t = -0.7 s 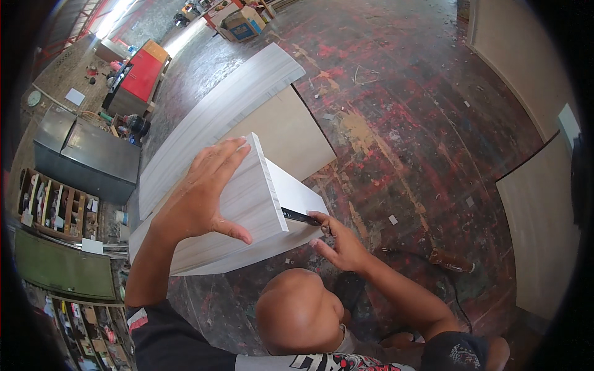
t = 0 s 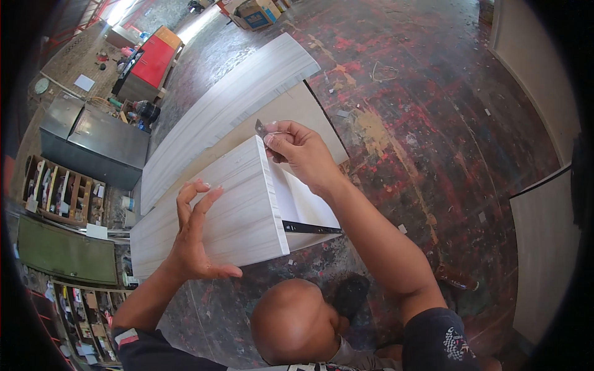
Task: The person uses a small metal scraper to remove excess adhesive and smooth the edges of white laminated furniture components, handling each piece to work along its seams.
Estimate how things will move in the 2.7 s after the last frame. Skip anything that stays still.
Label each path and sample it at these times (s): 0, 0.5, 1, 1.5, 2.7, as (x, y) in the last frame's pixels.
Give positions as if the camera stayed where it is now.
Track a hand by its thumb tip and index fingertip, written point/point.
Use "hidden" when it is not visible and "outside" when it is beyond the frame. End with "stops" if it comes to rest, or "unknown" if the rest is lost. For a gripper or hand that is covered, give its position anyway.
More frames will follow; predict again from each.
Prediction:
small metal scraper blade: (262, 129) (257, 147) (268, 216) (298, 240) (253, 145)
right hand: (270, 139)/(265, 133) (267, 155)/(264, 148) (283, 220)/(276, 206) (307, 240)/(302, 230) (266, 133)/(264, 137)

